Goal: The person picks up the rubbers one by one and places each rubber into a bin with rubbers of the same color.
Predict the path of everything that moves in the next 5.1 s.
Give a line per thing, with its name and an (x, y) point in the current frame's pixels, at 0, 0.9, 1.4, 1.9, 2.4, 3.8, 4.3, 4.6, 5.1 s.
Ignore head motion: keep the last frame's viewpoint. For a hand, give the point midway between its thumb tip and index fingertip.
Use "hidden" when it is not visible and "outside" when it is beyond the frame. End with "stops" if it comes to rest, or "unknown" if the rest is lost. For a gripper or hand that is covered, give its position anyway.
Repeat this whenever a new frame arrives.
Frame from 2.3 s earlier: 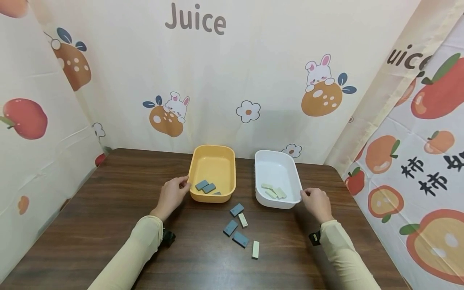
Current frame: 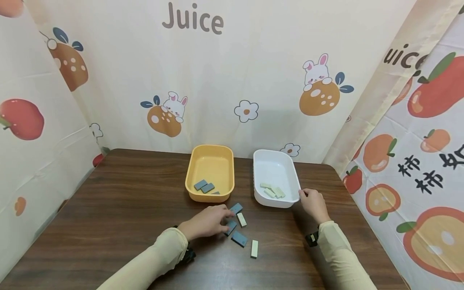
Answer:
blue-gray rubber: (231, 227) (229, 228) (227, 229) (226, 225) (226, 215) (216, 183) (219, 182) (221, 181) (224, 183)
left hand: (233, 225) (232, 233) (228, 234) (227, 230) (228, 218) (219, 184) (222, 183) (223, 183) (226, 185)

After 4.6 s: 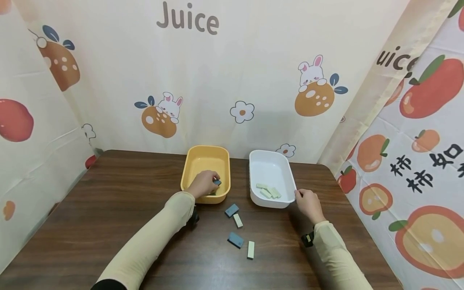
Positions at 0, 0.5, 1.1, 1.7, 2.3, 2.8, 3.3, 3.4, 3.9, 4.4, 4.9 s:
left hand: (219, 184) (222, 186) (217, 182) (210, 180) (199, 180) (190, 178) (184, 180) stops
right hand: (297, 194) (297, 194) (297, 193) (297, 193) (297, 193) (297, 193) (297, 193) (297, 193) (298, 193) (292, 186) (272, 191)

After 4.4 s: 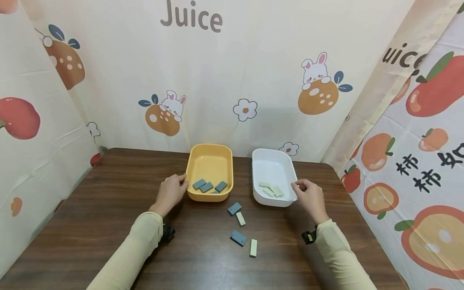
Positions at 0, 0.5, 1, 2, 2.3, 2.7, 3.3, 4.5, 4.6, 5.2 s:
pale green rubber: (241, 218) (241, 218) (241, 218) (241, 218) (241, 219) (240, 216) (246, 207) (258, 183) (260, 182) (270, 180)
right hand: (296, 185) (275, 189) (257, 196) (239, 218) (239, 220) (242, 218) (247, 210) (259, 185) (261, 184) (271, 181)

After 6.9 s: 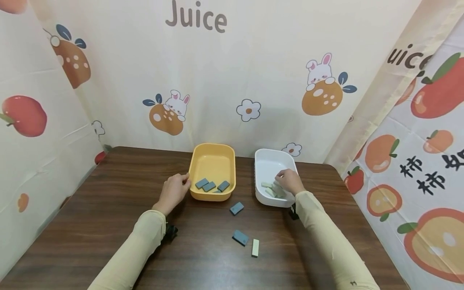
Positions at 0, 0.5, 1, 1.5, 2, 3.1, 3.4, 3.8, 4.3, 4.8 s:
left hand: (188, 178) (189, 178) (189, 178) (189, 178) (189, 178) (200, 178) (207, 180) (217, 185) (228, 193) (237, 204)
right hand: (278, 180) (281, 178) (296, 178) (303, 187) (303, 190) stops

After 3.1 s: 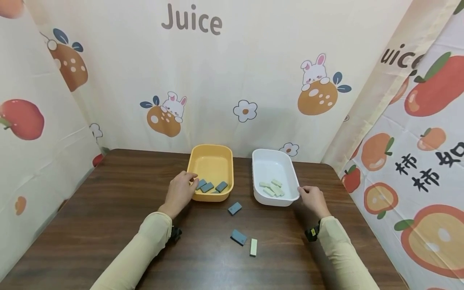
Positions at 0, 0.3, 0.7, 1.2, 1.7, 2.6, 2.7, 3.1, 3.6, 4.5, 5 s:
left hand: (197, 179) (205, 181) (214, 185) (226, 193) (234, 204) (240, 210) (239, 211) (238, 212) (238, 216) (238, 214) (234, 205)

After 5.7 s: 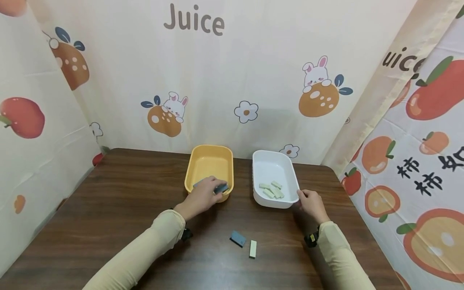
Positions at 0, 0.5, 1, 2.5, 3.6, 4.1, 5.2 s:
blue-gray rubber: (220, 188) (212, 181) (207, 177) (208, 175) hidden (205, 177) (205, 177)
left hand: (224, 190) (214, 182) (207, 178) (204, 177) (209, 174) (205, 172) (186, 176)

